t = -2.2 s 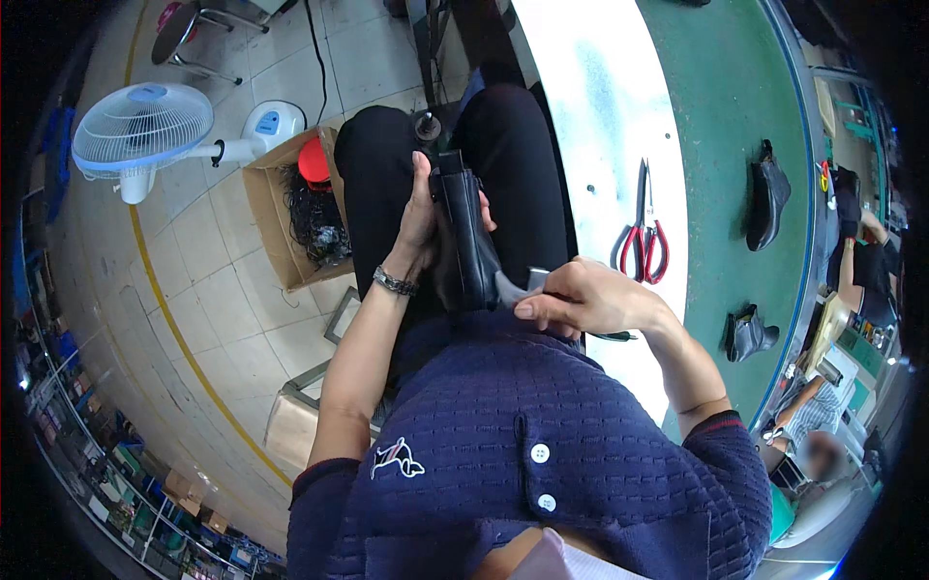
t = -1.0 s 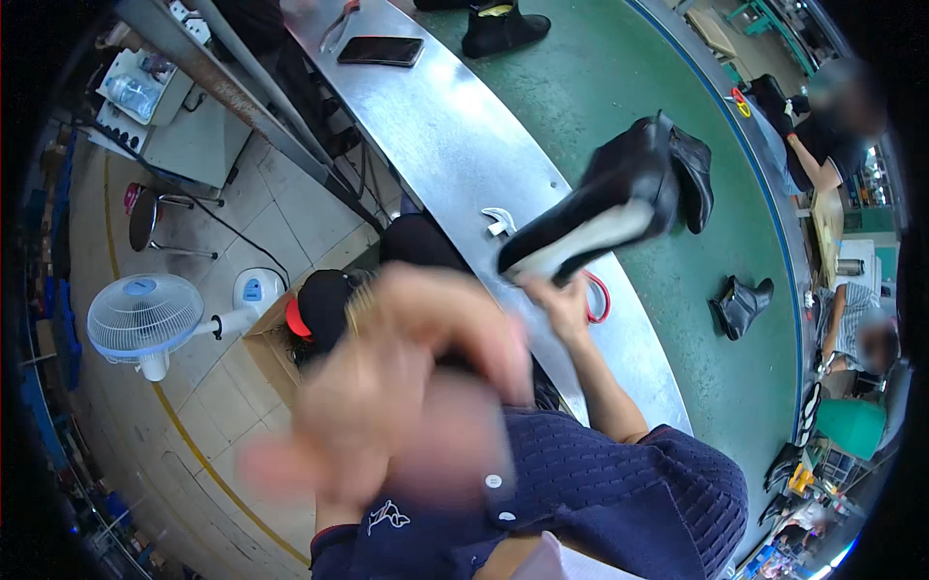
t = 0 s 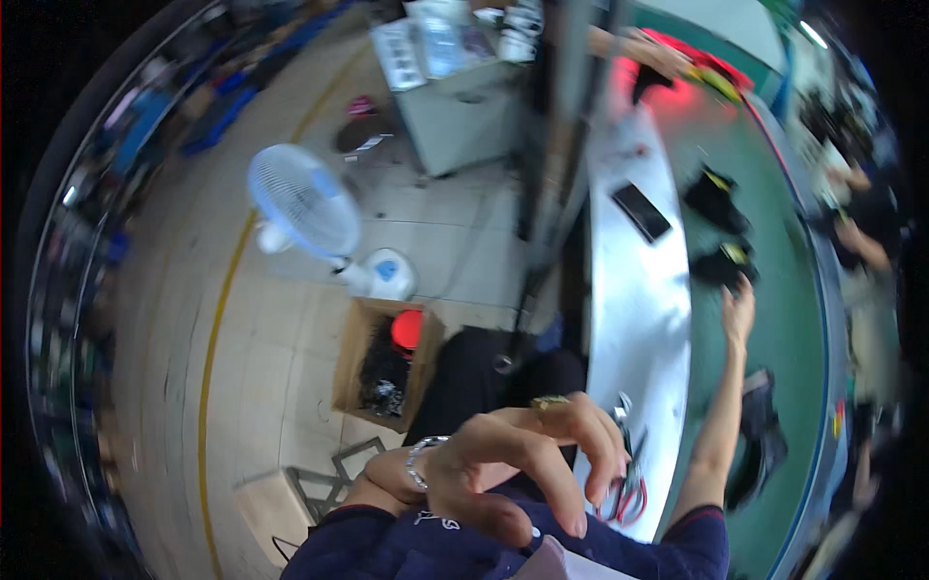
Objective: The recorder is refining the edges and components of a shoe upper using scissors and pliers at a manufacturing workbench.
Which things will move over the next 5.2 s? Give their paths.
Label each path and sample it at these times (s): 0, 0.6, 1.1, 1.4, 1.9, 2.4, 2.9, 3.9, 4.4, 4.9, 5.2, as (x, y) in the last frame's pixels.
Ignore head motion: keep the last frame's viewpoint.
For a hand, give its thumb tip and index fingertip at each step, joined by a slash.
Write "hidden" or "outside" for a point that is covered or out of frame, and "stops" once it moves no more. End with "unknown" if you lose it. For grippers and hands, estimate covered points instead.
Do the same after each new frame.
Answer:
black leather ankle boot: (723, 267) (725, 275) (725, 385) (574, 467) (524, 439) (468, 391) (485, 425) (496, 417) stops
green-handled lasting pliers: (624, 432) (624, 432) (624, 432) (624, 432) (624, 432) (624, 432) (623, 437) (533, 397) (536, 397) (543, 381) (523, 367)
black string: hidden hidden hidden hidden hidden hidden (493, 388) (512, 377) (511, 381) stops
left hand: (509, 547)/(560, 535) (311, 570)/(340, 563) (570, 464)/(592, 405) (540, 500)/(576, 411) (502, 478)/(505, 395) (446, 440)/(447, 402) (483, 403)/(501, 405) (503, 350)/(503, 332) stops
right hand: (725, 289)/(741, 275) (737, 261)/(740, 265) (796, 336)/(795, 319) (661, 402)/(665, 397) (550, 379)/(543, 389) (610, 444)/(636, 424) (622, 443)/(623, 422) (528, 402)/(544, 367) (531, 409)/(545, 369) (552, 399)/(547, 354) (537, 376)/(526, 327)

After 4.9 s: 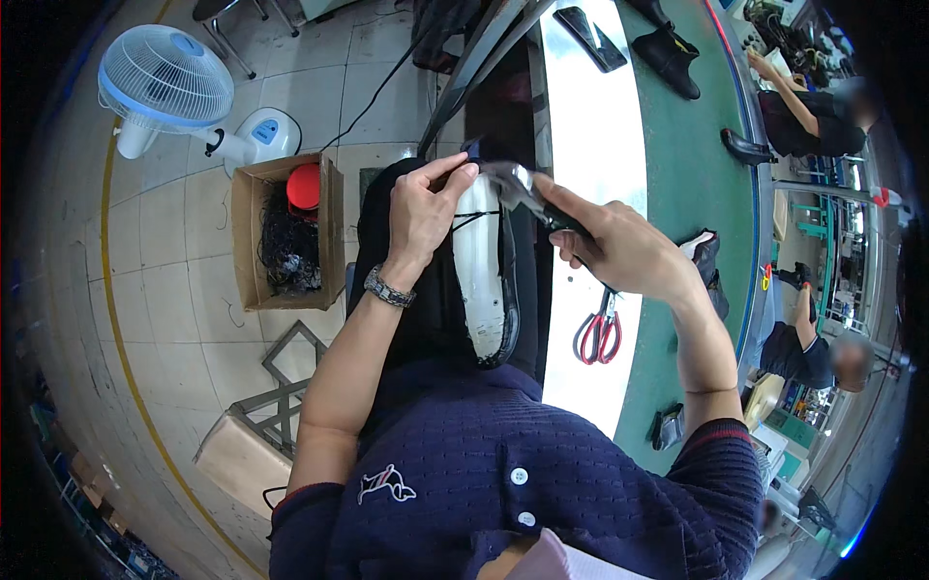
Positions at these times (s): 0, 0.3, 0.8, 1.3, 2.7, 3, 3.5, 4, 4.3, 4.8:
black leather ankle boot: (483, 264) (483, 264) (484, 264) (478, 262) (485, 327) (482, 333) (478, 312) (482, 332) (475, 316) (499, 283)
green-handled lasting pliers: (544, 207) (516, 191) (525, 168) (574, 224) (538, 382) (533, 377) (533, 373) (539, 374) (539, 369) (596, 254)
left hand: (472, 169)/(464, 156) (466, 170)/(462, 155) (470, 184)/(462, 154) (488, 270)/(477, 239) (497, 300)/(478, 284) (492, 302)/(474, 286) (480, 268)/(463, 280) (495, 302)/(476, 293) (483, 278)/(472, 274) (486, 356)/(476, 253)
right hand: (556, 229)/(538, 174) (529, 202)/(515, 139) (524, 201)/(519, 133) (550, 236)/(553, 185) (519, 375)/(536, 404) (512, 391)/(536, 395) (507, 363)/(525, 391) (508, 375)/(543, 393) (504, 355)/(534, 389) (583, 249)/(597, 228)

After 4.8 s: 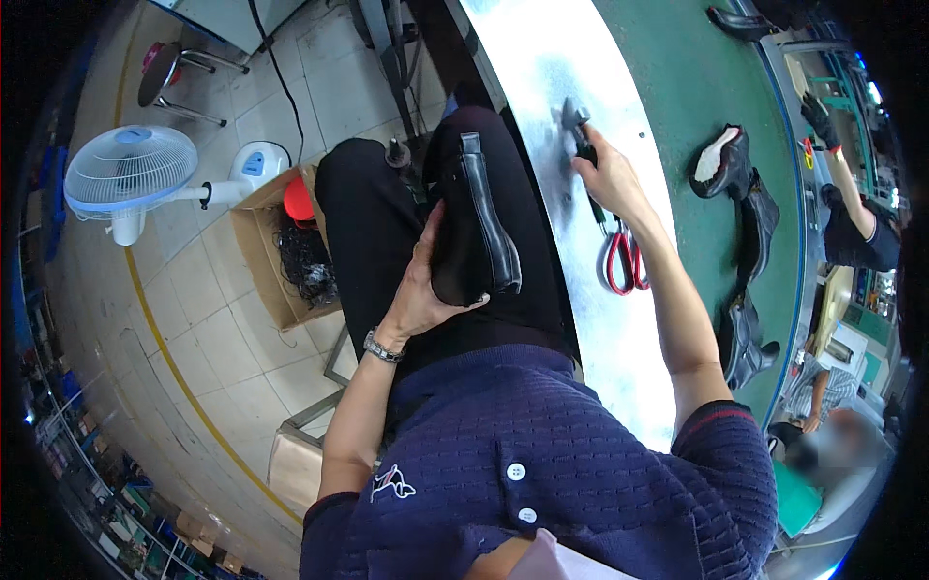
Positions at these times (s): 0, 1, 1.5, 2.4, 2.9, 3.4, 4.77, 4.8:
black leather ankle boot: (476, 225) (418, 220) (408, 210) (416, 215) (416, 215) (416, 215) (481, 100) (481, 103)
green-handled lasting pliers: (586, 157) (575, 142) (575, 142) (575, 142) (575, 142) (575, 142) (555, 118) (555, 118)
red-handled scissors: (624, 249) (615, 261) (467, 245) (641, 265) (628, 275) stops
black string: hidden (393, 169) (381, 158) (357, 173) (178, 205) hidden hidden hidden
left hand: (486, 312)/(434, 200) (407, 195)/(374, 168) (373, 177)/(356, 145) (364, 175)/(355, 164) (193, 263)/(178, 251) (374, 233)/(359, 189) (493, 105)/(471, 58) (491, 121)/(466, 51)
right hand: (573, 158)/(585, 130) (635, 293)/(588, 264) (485, 241)/(481, 309) (627, 281)/(643, 274) (647, 252)/(657, 243) (566, 145)/(601, 120) (548, 110)/(521, 67) (547, 112)/(522, 70)

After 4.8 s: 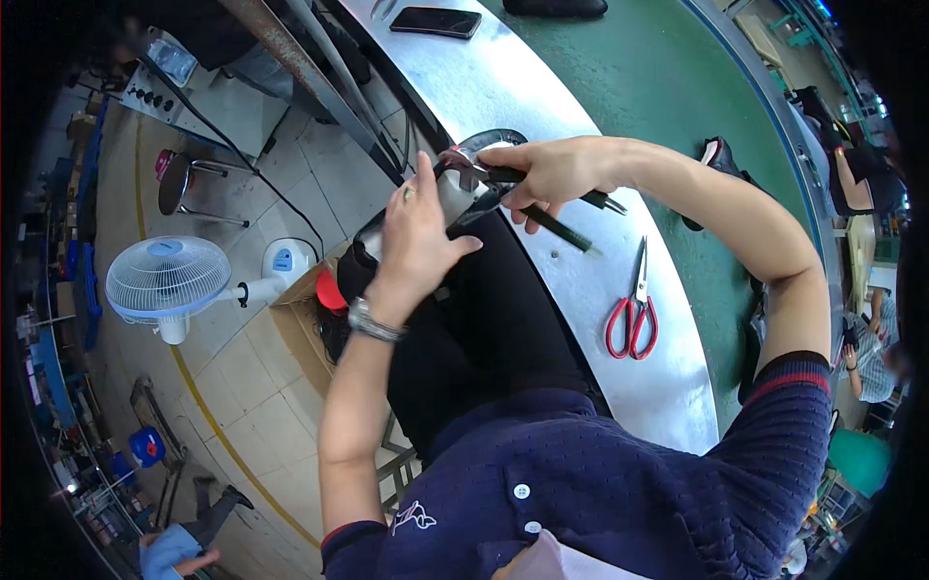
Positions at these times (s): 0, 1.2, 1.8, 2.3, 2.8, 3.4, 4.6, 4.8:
black leather ankle boot: (453, 200) (439, 200) (438, 201) (434, 205) (436, 202) (435, 195) (425, 200) (423, 201)
green-handled lasting pliers: (523, 191) (501, 167) (514, 157) (493, 145) (488, 178) (448, 178) (422, 205) (415, 193)
left hand: (467, 212)/(429, 156) (475, 214)/(449, 168) (474, 213)/(448, 171) (470, 211)/(447, 180) (459, 218)/(424, 172) (440, 226)/(418, 190) (400, 247)/(383, 216) (409, 252)/(382, 219)
right hand: (505, 198)/(480, 159) (498, 178)/(472, 125) (505, 174)/(491, 127) (489, 174)/(461, 119) (492, 195)/(462, 145) (466, 198)/(413, 145) (440, 226)/(383, 171) (428, 228)/(375, 165)

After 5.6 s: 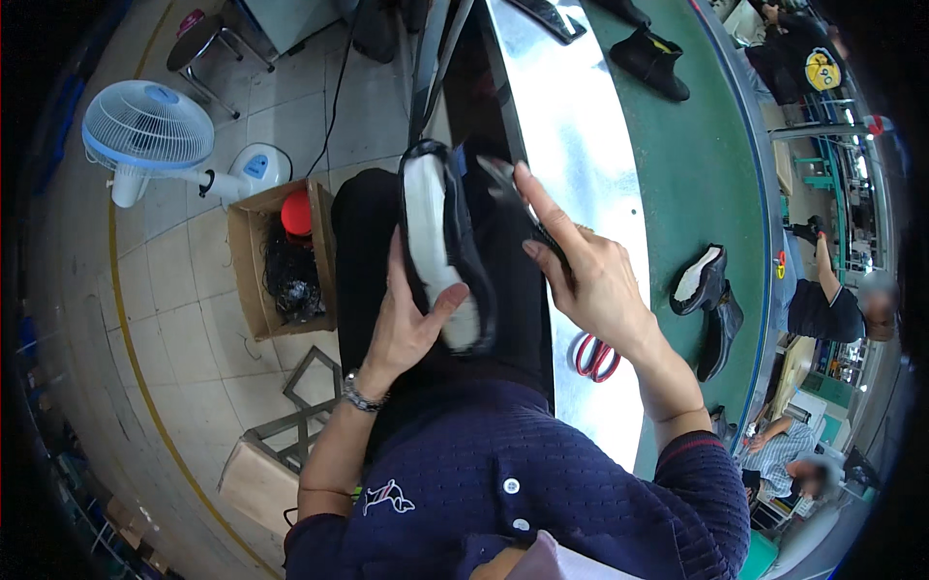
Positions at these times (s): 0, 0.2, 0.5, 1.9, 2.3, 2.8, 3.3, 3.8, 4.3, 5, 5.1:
black leather ankle boot: (443, 249) (424, 249) (423, 250) (445, 252) (442, 260) (438, 257) (442, 255) (441, 256) (447, 250) stops
green-handled lasting pliers: (531, 217) (469, 193) (470, 183) (475, 268) (445, 183) (444, 189) (450, 219) (484, 240) (484, 272) (443, 275) (425, 290)
left hand: (452, 278)/(395, 223) (414, 261)/(392, 228) (407, 253)/(386, 253) (417, 223)/(437, 208) (426, 225)/(437, 196) (425, 226)/(433, 196) (437, 254)/(436, 210) (394, 264)/(423, 228) (404, 271)/(418, 236) (443, 289)/(434, 247) (446, 295)/(441, 255)
right hand: (531, 248)/(520, 170) (486, 226)/(454, 155) (481, 211)/(455, 135) (486, 287)/(435, 237) (461, 201)/(405, 164) (463, 212)/(415, 166) (464, 242)/(415, 197) (511, 254)/(455, 220) (514, 249)/(437, 291) (462, 280)/(397, 254) (458, 290)/(391, 264)

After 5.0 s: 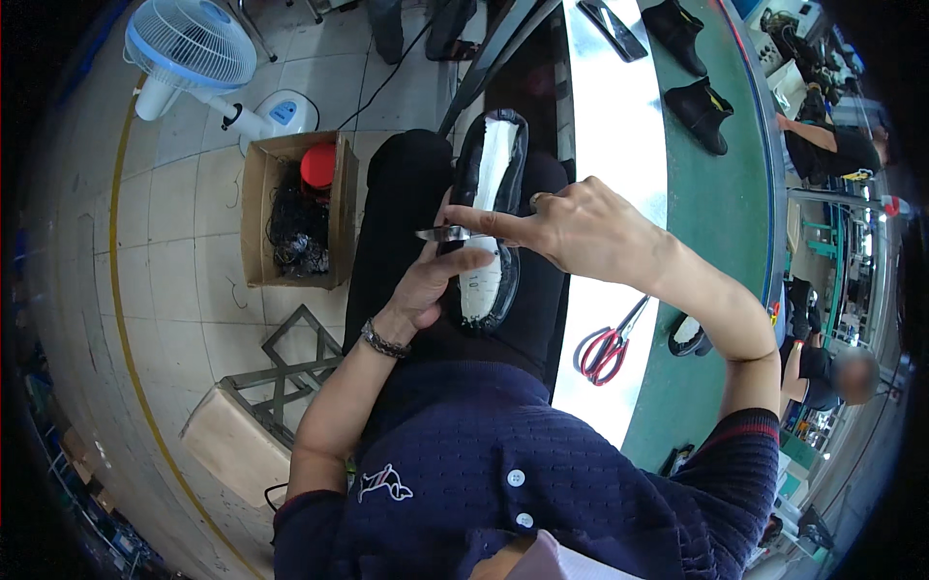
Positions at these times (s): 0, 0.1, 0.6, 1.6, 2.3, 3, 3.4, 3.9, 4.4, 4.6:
black leather ankle boot: (488, 220) (488, 218) (487, 223) (482, 220) (493, 226) (498, 261) (507, 284) (499, 292) stops
green-handled lasting pliers: (493, 236) (477, 246) (480, 254) (497, 254) (550, 142) (560, 332) (555, 353) (543, 342) (554, 358) (547, 342)
left hand: (481, 255)/(472, 215) (483, 261)/(478, 224) (463, 259)/(445, 203) (491, 303)/(451, 214) (509, 197)/(495, 174) (475, 288)/(475, 202) (528, 258)/(502, 238) (520, 264)/(499, 251) (521, 266)/(500, 259) (516, 274)/(496, 245)
right hand: (509, 247)/(453, 205) (507, 254)/(451, 209) (529, 265)/(464, 247) (521, 272)/(458, 233) (556, 178)/(534, 115) (552, 323)/(540, 336) (536, 334)/(553, 378) (519, 355)/(555, 366) (522, 336)/(551, 382) (518, 352)/(560, 371)

